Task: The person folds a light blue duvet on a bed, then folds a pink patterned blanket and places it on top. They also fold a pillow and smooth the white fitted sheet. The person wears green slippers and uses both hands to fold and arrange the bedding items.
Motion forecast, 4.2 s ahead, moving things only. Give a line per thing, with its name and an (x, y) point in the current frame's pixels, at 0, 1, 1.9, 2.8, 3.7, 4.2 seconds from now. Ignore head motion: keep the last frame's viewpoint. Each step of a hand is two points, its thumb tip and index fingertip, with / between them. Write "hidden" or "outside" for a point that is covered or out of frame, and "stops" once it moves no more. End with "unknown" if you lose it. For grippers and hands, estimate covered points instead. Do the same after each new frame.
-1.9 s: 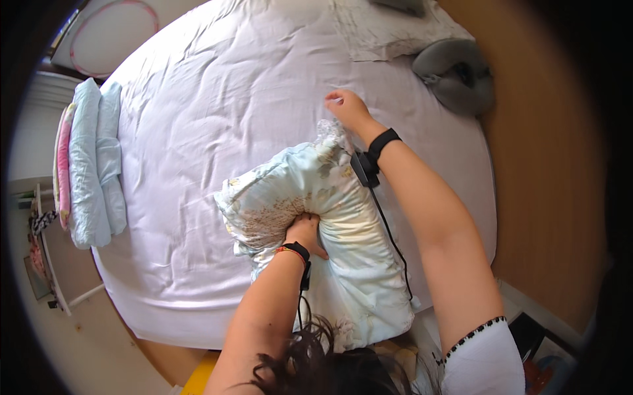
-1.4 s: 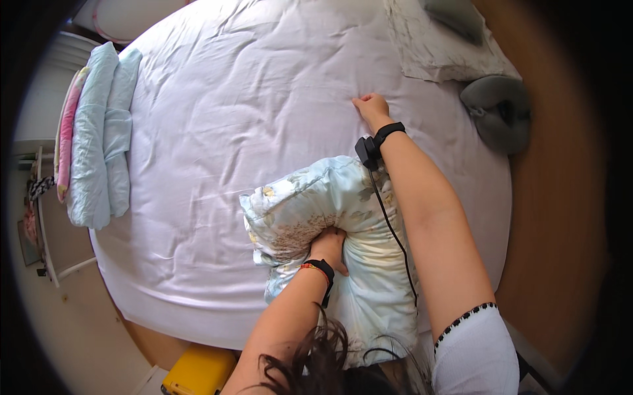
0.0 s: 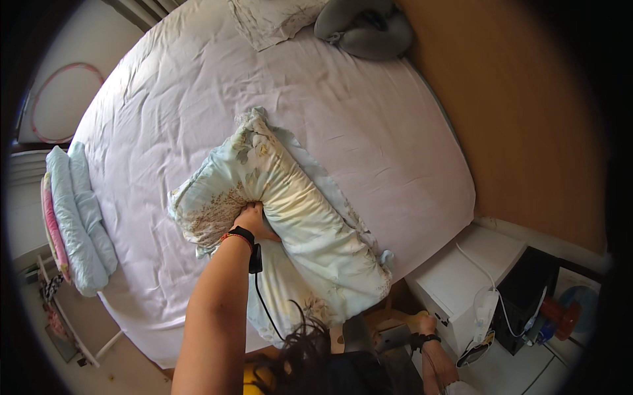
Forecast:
light blue floral pillow: (279, 225) (271, 226) (306, 210) (394, 150) (416, 144) (415, 147)
left hand: (277, 242)/(258, 201) (284, 235)/(264, 209) (286, 272)/(271, 255) (382, 209)/(362, 197) (401, 210)/(393, 201) (408, 224)/(397, 214)
right hand: (422, 316)/(421, 317) (319, 243)/(341, 204) (378, 219)/(389, 204) (455, 168)/(460, 164) (493, 161)/(491, 162) (465, 170)/(474, 158)

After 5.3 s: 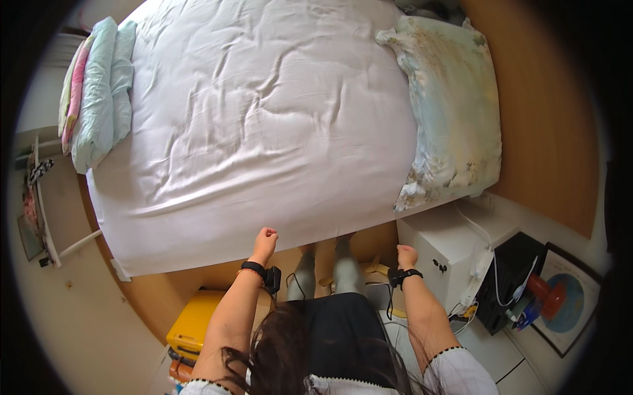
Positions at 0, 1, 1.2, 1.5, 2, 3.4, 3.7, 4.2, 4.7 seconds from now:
white bed sheet: (277, 109) (277, 114) (275, 111) (268, 125) stops
left hand: (276, 235)/(275, 232) (269, 193)/(254, 172) (276, 239)/(260, 224) (272, 167)/(263, 161) (271, 150)/(268, 153) (204, 187)/(198, 180) (205, 210)/(205, 214) (229, 305)/(227, 302) (215, 202)/(211, 197)
right hand: (399, 245)/(399, 247) (347, 181)/(346, 150) stops

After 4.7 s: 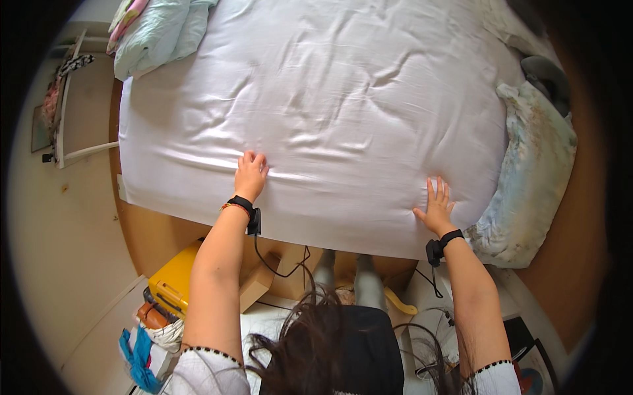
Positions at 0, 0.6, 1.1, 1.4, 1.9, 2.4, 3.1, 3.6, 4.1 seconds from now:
white bed sheet: (331, 104) (331, 104) (331, 104) (331, 104) (331, 104) (303, 104) (323, 96) (334, 94) (341, 78)
left hand: (265, 168)/(262, 161) (217, 147)/(212, 140) (217, 99)/(213, 98) (198, 139)/(196, 141) (220, 242)/(218, 244) (205, 208)/(215, 209) (219, 222)/(225, 228) (219, 235)/(226, 239) (223, 197)/(209, 189)
right hand: (417, 213)/(429, 180) (386, 197)/(393, 181) (364, 194)/(374, 180) (365, 195)/(375, 180) (366, 194)/(379, 182) (368, 193)/(379, 180) (365, 193)/(375, 178) (363, 193)/(373, 177) (360, 193)/(368, 177)

